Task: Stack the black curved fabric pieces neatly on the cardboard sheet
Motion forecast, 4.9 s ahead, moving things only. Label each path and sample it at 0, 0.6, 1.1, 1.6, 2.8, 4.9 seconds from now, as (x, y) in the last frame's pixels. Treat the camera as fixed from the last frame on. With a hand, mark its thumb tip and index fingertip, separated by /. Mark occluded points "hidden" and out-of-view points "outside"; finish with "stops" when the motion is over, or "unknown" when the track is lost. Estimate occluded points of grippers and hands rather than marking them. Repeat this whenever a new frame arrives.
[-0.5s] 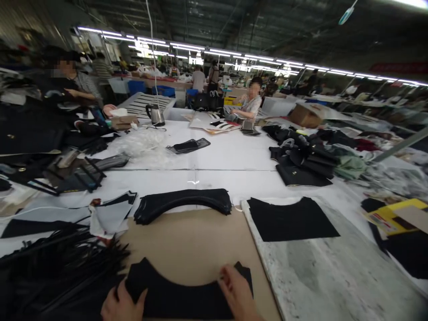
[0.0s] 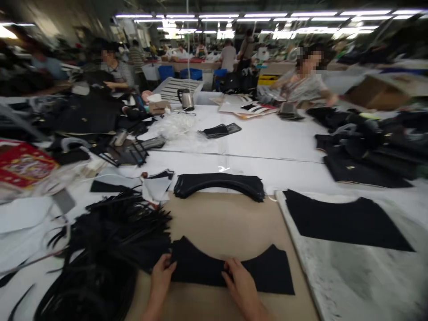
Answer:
stack of black curved fabric pieces: (231, 273) (216, 276) outside outside (197, 315) (197, 315)
bundle of curved black strips: (87, 285) (87, 285) (87, 285) outside (85, 298) (85, 298)
left hand: (177, 262)/(171, 262) (171, 272)/(165, 275) (168, 313)/(169, 303) outside outside outside
right hand: (226, 275)/(222, 272) (179, 281)/(178, 274) outside/(257, 311) outside outside unknown

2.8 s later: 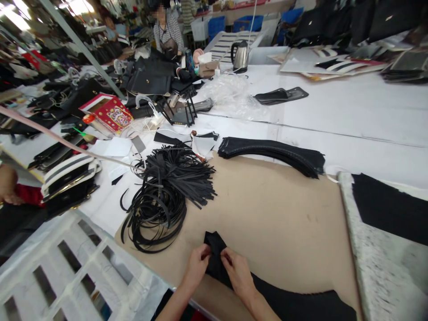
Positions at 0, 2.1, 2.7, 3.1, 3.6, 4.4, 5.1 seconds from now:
black curved fabric piece: (271, 295) hidden (265, 221) (266, 223) (269, 211) (260, 211) (268, 193)
left hand: (213, 253)/(216, 253) (268, 248)/(269, 249) (236, 199)/(234, 195) (236, 195)/(231, 193) (234, 186)/(228, 183) (227, 185)/(227, 181) (238, 184)/(240, 173)

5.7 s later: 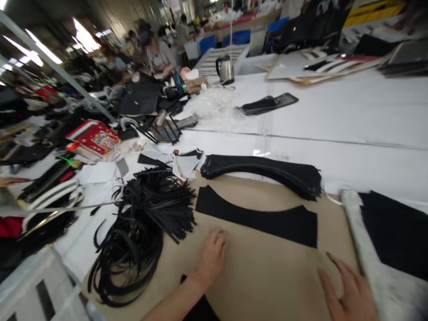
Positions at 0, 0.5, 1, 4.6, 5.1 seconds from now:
black curved fabric piece: hidden outside outside (249, 220) (250, 221)
left hand: (222, 249)/(227, 239) outside/(171, 316) outside (203, 201)/(198, 205) (200, 201)/(196, 204)
right hand: (320, 275)/(325, 258) outside outside (317, 228)/(325, 223) (308, 231)/(310, 229)

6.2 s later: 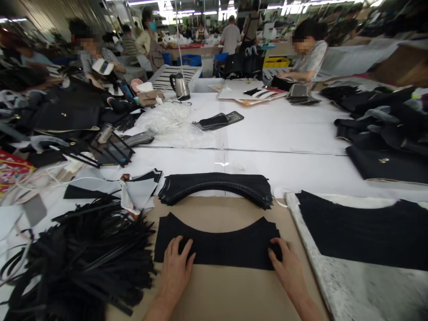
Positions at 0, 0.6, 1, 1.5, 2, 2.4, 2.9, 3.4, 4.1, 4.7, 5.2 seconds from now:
black curved fabric piece: hidden hidden outside outside outside outside outside outside outside (217, 281) (214, 257)
left hand: (189, 253)/(191, 240) (186, 252)/(187, 241) outside (190, 268)/(189, 250) outside outside outside outside unknown
right hand: (274, 247)/(273, 242) (292, 264)/(286, 252) outside unknown

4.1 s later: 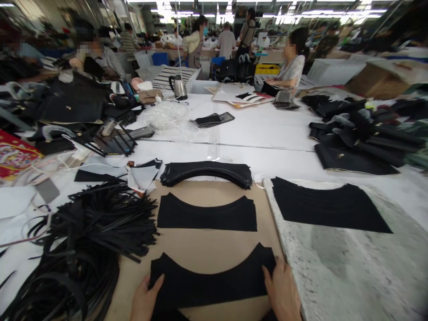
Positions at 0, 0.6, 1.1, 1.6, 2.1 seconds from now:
black curved fabric piece: (213, 288) (205, 225) (203, 218) (209, 217) (214, 221)
right hand: (268, 264)/(273, 258) (254, 221)/(258, 222) (248, 210)/(253, 207) (248, 214)/(253, 211) unknown

